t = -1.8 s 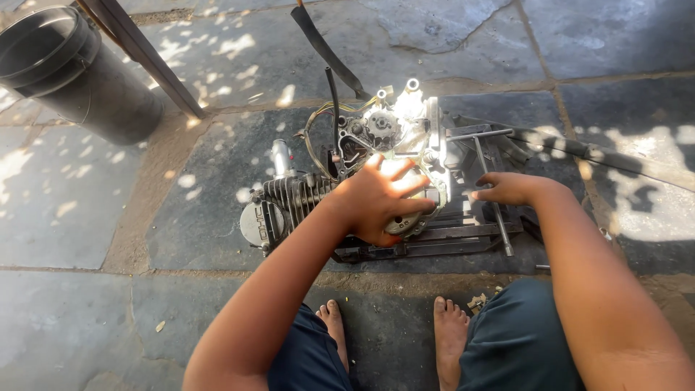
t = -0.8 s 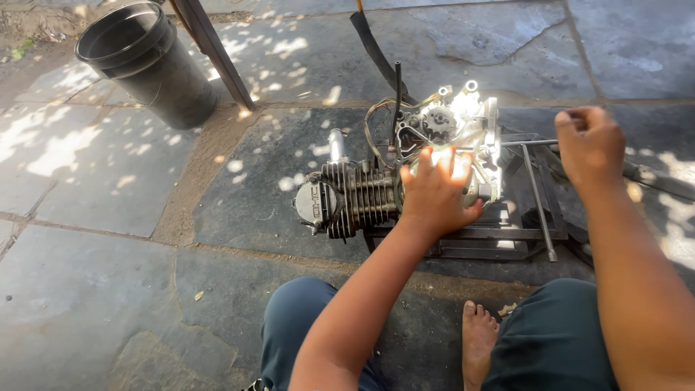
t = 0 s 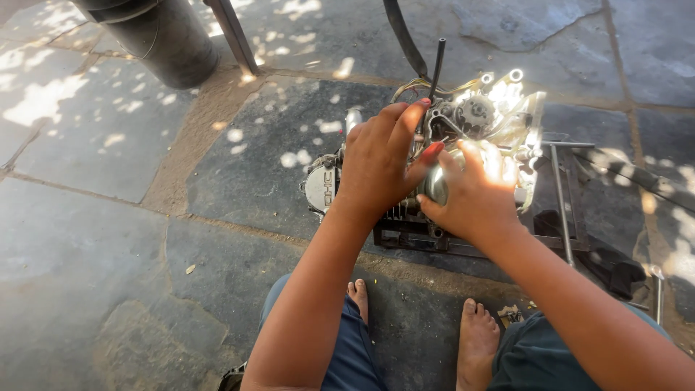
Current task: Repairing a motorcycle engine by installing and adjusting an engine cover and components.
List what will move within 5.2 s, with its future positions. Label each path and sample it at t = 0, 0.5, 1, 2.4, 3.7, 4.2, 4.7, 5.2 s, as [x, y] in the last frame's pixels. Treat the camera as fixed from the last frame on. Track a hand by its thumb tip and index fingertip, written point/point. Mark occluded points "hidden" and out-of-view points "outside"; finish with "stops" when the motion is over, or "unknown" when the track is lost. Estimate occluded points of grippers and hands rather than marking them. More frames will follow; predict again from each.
left hand: [438, 149]/[420, 101] [445, 161]/[427, 120] [462, 183]/[443, 142] [436, 110]/[417, 103] [435, 118]/[395, 90] [453, 125]/[424, 102] [351, 84]/[332, 79] [353, 80]/[335, 75]
right hand: [422, 200]/[444, 150] [456, 229]/[428, 187] [444, 223]/[428, 173] [502, 232]/[423, 209] [499, 209]/[441, 237] [438, 231]/[445, 158] [487, 238]/[427, 212] [430, 226]/[439, 151]

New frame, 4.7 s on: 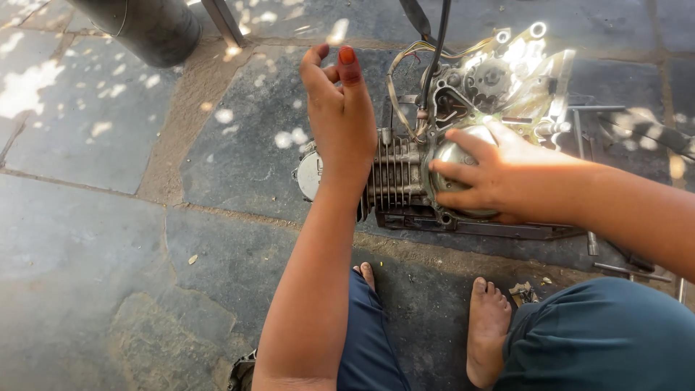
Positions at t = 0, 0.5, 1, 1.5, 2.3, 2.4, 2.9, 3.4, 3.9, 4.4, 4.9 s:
round silver flywheel rotor: [480, 172] [473, 167] [465, 171] [467, 172] [473, 164] [475, 167] [476, 167] [466, 166] [478, 170] [480, 161] [493, 174]
left hand: [348, 58]/[324, 52] [349, 54]/[327, 48] [396, 80]/[370, 68] [411, 88]/[381, 69] [411, 82]/[379, 64] [412, 85]/[380, 66] [409, 85]/[374, 60] [417, 86]/[386, 64] [466, 103]/[432, 72] [487, 142]/[469, 112] [462, 142]/[451, 133]
right hand: [500, 223]/[435, 197] [439, 212]/[447, 130] [451, 221]/[424, 149] [461, 234]/[416, 165] [442, 214]/[440, 132] [444, 214]/[437, 135] [478, 239]/[427, 240] [434, 217]/[438, 132] [490, 215]/[433, 210] [434, 208]/[471, 140] [506, 230]/[464, 185]

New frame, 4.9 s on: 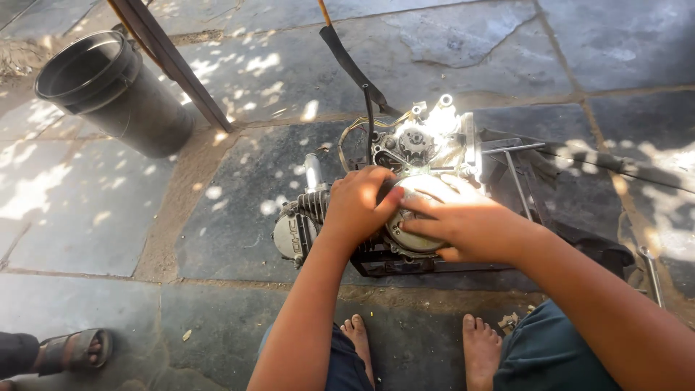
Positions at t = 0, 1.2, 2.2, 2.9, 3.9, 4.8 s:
left hand: [398, 191]/[390, 184] [444, 206]/[395, 202] [419, 197]/[391, 209] [418, 184]/[405, 170] [423, 179]/[410, 170] [415, 186]/[396, 179]
right hand: [446, 260]/[404, 225] [430, 255]/[409, 208] [404, 228]/[397, 184] [414, 250]/[412, 204] [395, 247]/[410, 191] [419, 248]/[402, 200]

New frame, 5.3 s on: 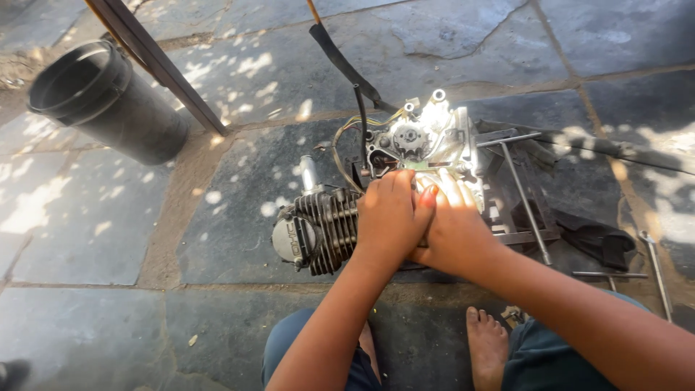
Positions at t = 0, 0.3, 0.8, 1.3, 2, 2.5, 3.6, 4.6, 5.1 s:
left hand: [431, 194]/[407, 173] [437, 181]/[415, 174] [438, 207]/[401, 176] [422, 209]/[387, 224] [440, 191]/[422, 166] [446, 185]/[420, 186] [435, 211]/[397, 205] [419, 184]/[400, 171] [411, 212]/[381, 220]
right hand: [404, 251]/[412, 194] [387, 233]/[405, 183] [393, 245]/[390, 194] [435, 250]/[384, 218] [435, 251]/[412, 255] [417, 249]/[436, 168] [429, 256]/[402, 188] [387, 240]/[400, 176] [416, 252]/[394, 216]

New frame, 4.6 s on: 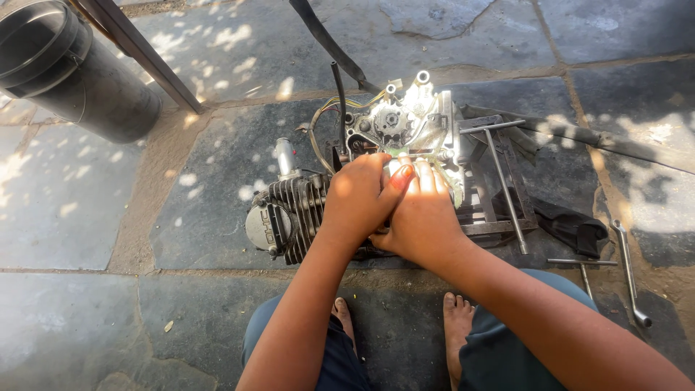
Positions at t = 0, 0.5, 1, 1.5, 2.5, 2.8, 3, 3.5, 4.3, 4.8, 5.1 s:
left hand: [406, 174]/[387, 159] [398, 203]/[368, 211] [397, 209]/[368, 197] [388, 188]/[361, 178] [374, 180]/[352, 164] [386, 188]/[362, 165] [380, 186]/[361, 165] [378, 186]/[357, 163] [387, 184]/[365, 163] [374, 182]/[353, 163] [366, 186]/[347, 167]
right hand: [373, 232]/[387, 165] [403, 244]/[381, 207] [391, 243]/[378, 184] [380, 237]/[375, 177] [380, 233]/[376, 180] [398, 241]/[362, 204] [403, 241]/[383, 210] [400, 239]/[388, 211] [370, 227]/[366, 179] [399, 248]/[382, 218] [395, 247]/[371, 209]

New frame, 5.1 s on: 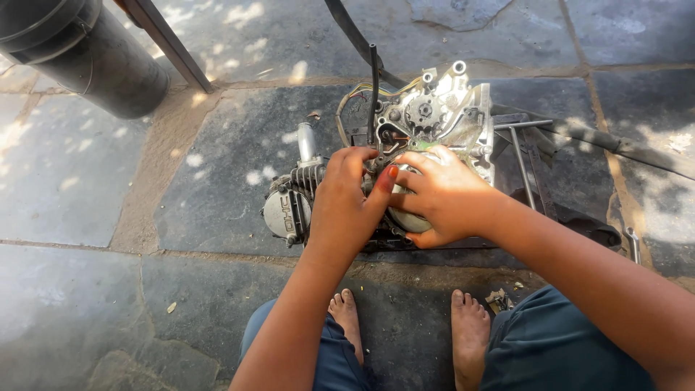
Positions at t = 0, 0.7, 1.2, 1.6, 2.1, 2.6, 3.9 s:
left hand: [394, 174]/[375, 153] [385, 175]/[369, 161] [394, 176]/[379, 168] [385, 171]/[377, 167] [384, 173]/[375, 166] [395, 178]/[383, 167] [433, 202]/[391, 179]
right hand: [414, 239]/[393, 199] [393, 222]/[390, 179] [385, 220]/[392, 172] [390, 216]/[398, 154] [411, 243]/[389, 193] [407, 240]/[397, 197] [409, 195]/[399, 161]

